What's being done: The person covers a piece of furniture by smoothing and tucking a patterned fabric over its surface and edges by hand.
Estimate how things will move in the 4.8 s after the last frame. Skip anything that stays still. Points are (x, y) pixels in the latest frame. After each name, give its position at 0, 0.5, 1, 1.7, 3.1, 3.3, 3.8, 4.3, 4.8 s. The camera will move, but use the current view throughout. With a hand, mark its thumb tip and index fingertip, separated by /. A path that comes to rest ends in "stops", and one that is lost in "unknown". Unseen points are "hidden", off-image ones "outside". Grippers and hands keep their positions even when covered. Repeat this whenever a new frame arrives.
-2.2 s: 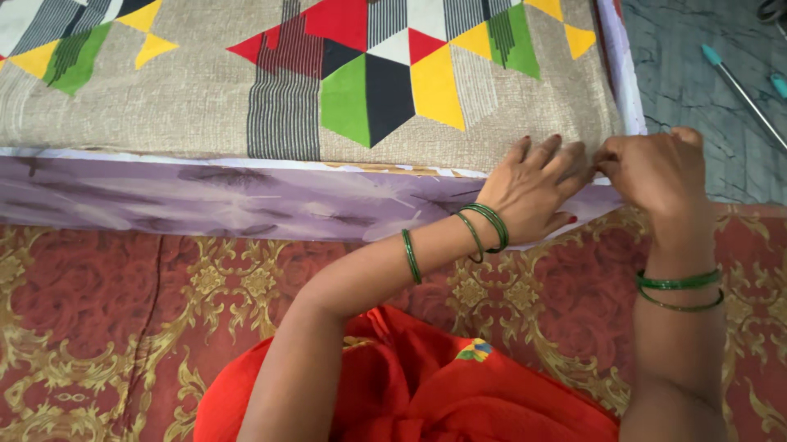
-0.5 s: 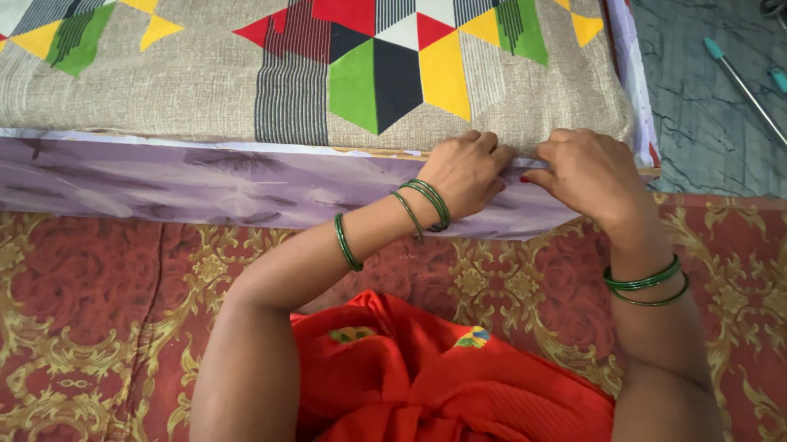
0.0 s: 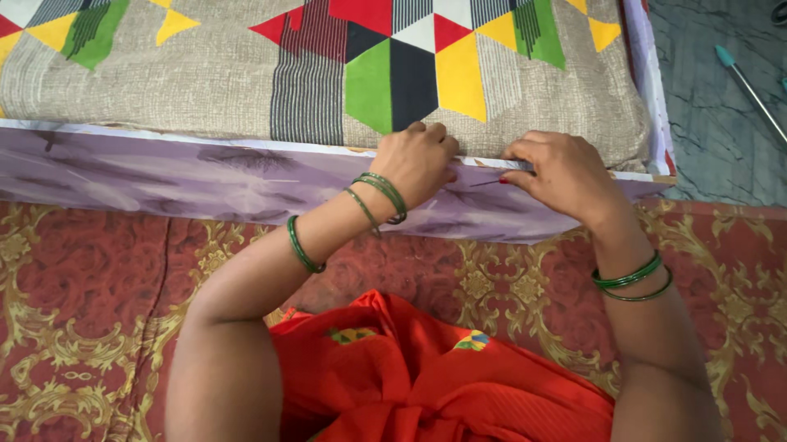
geometric patterned bedsheet: (338, 69) (332, 63) (332, 59) (324, 55) (321, 55) (322, 52) outside outside hidden
left hand: (453, 175)/(447, 155) (449, 172)/(443, 157) (419, 172)/(408, 145) (414, 173)/(399, 152) (405, 165)/(379, 152) (434, 170)/(420, 152) (464, 185)/(459, 169) (478, 225)/(468, 215) (504, 246)/(485, 222)
right hand: (502, 179)/(507, 158) (474, 174)/(480, 155) (473, 171)/(479, 156) (448, 175)/(454, 152) (491, 167)/(488, 141) (524, 169)/(523, 151) (517, 180)/(520, 166) (519, 220)/(530, 209) (536, 250)/(525, 224)

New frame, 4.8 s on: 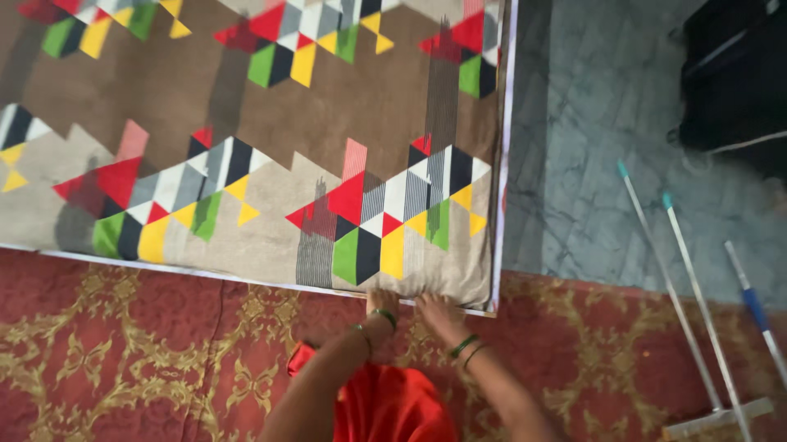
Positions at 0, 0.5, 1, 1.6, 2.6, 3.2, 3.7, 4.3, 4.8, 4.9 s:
geometric patterned bedsheet: (258, 135) outside outside outside outside (475, 17) (456, 48) (455, 56) (460, 50) (464, 46)
left hand: (406, 304)/(402, 287) (436, 313)/(431, 262) (496, 270)/(476, 211) (569, 155)/(538, 117) (521, 173)/(492, 171) (485, 232)/(471, 251) (469, 262)/(465, 270) (474, 272)/(470, 275) (484, 252)/(477, 260) (494, 227)/(485, 228)
right hand: (420, 311)/(419, 295) (444, 303)/(436, 259) (506, 262)/(482, 209) (580, 164)/(545, 118) (533, 172)/(497, 168) (506, 169)/(499, 172) (497, 173)/(488, 165) (496, 165)/(495, 165) (505, 165)/(503, 167) (508, 168)/(503, 167)

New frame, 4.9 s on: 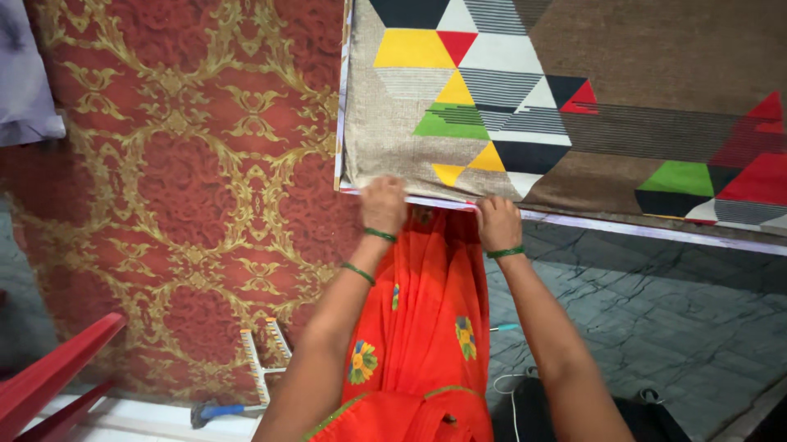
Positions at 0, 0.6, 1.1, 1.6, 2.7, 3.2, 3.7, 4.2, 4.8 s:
geometric patterned bedsheet: (572, 104) (604, 116) (643, 105) (584, 70) outside (708, 130) (716, 216) (753, 224) (744, 229)
left hand: (402, 194)/(400, 182) (418, 202)/(424, 191) (418, 205)/(427, 192) (421, 208)/(427, 194) (421, 211)/(426, 193) (419, 208)/(425, 192) (418, 203)/(421, 184) (471, 180)/(473, 177) (475, 190)/(480, 183)
right hand: (475, 211)/(478, 205) (490, 219)/(494, 204) (490, 218)/(494, 203) (480, 211)/(482, 201) (509, 217)/(512, 201) (513, 217)/(514, 204) (512, 215)/(515, 202) (574, 210)/(581, 201) (591, 205)/(599, 199)

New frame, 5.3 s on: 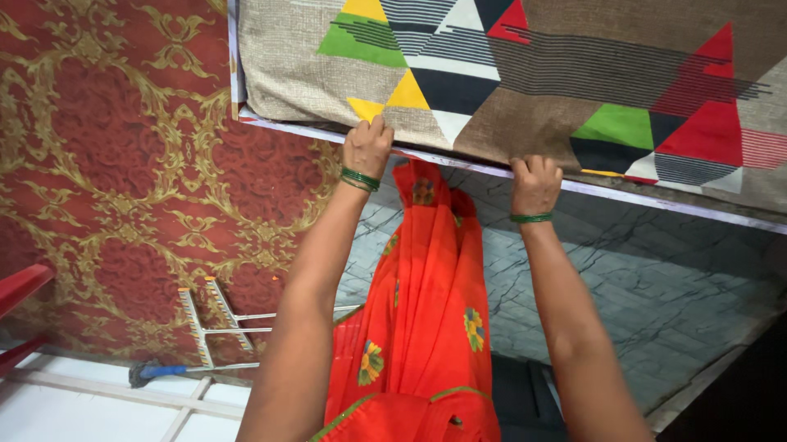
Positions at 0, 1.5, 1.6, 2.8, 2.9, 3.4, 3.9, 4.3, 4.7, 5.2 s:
geometric patterned bedsheet: (523, 83) (525, 86) (520, 89) (557, 70) (559, 69) (581, 79) (576, 95) (586, 93) (588, 96) (590, 99)
left hand: (384, 136)/(385, 136) (383, 140)/(384, 136) (382, 139)/(383, 136) (495, 183)/(506, 160) stops
right hand: (517, 166)/(514, 162) (517, 166)/(519, 166) (517, 168)/(518, 168) (506, 184)/(510, 165) (506, 184)/(509, 166) (550, 172)/(551, 160) (591, 175)/(600, 170) (614, 165)/(615, 165) (616, 178)/(614, 175) (622, 176)/(625, 176)

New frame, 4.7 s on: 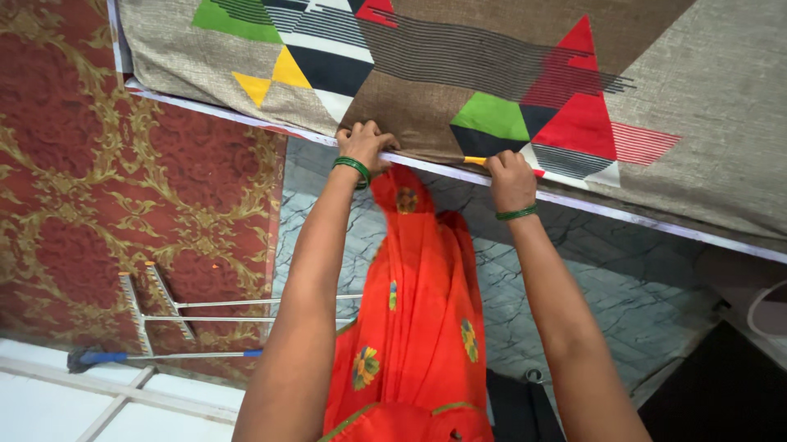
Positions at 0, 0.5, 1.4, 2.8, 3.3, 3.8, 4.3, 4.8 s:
geometric patterned bedsheet: (467, 83) (466, 86) (479, 76) (500, 95) (503, 97) (498, 98) stops
left hand: (389, 167)/(395, 148) (393, 170)/(395, 148) (390, 169)/(396, 148) (474, 180)/(477, 167) stops
right hand: (493, 166)/(489, 163) (493, 163)/(494, 163) (485, 188)/(488, 174) (564, 191)/(570, 182) (578, 179)/(579, 178) (576, 179)/(581, 179) (579, 181)/(580, 183) (566, 192)/(561, 192)

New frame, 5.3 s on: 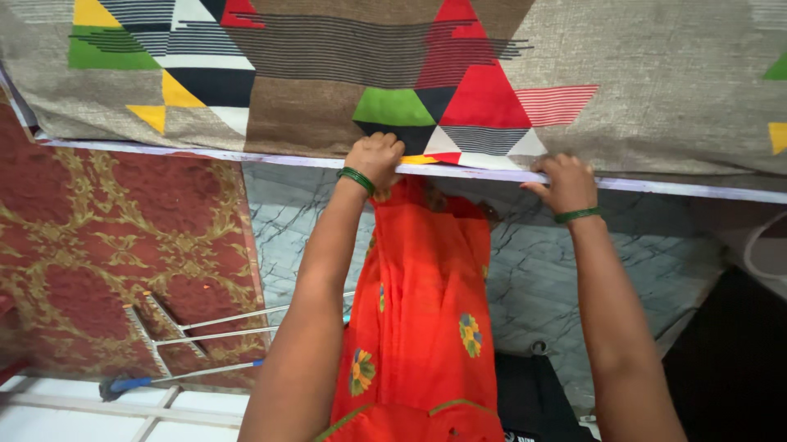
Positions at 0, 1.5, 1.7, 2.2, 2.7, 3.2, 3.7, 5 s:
geometric patterned bedsheet: (403, 81) (470, 70) (477, 70) (489, 75) (494, 69) (499, 67) (513, 60) (581, 32)
left hand: (399, 175)/(397, 154) (504, 162)/(484, 157) (504, 161)/(483, 157) (505, 161)/(483, 157) (504, 162)/(481, 157) (501, 162)/(479, 157) (500, 161)/(477, 157) (616, 155)/(605, 151)
right hand: (523, 188)/(537, 171) (583, 161)/(581, 157) (604, 166)/(608, 157) (615, 163)/(610, 163) (604, 174)/(607, 164) (633, 162)/(636, 162) (632, 150)/(642, 163) (639, 149)/(651, 163)

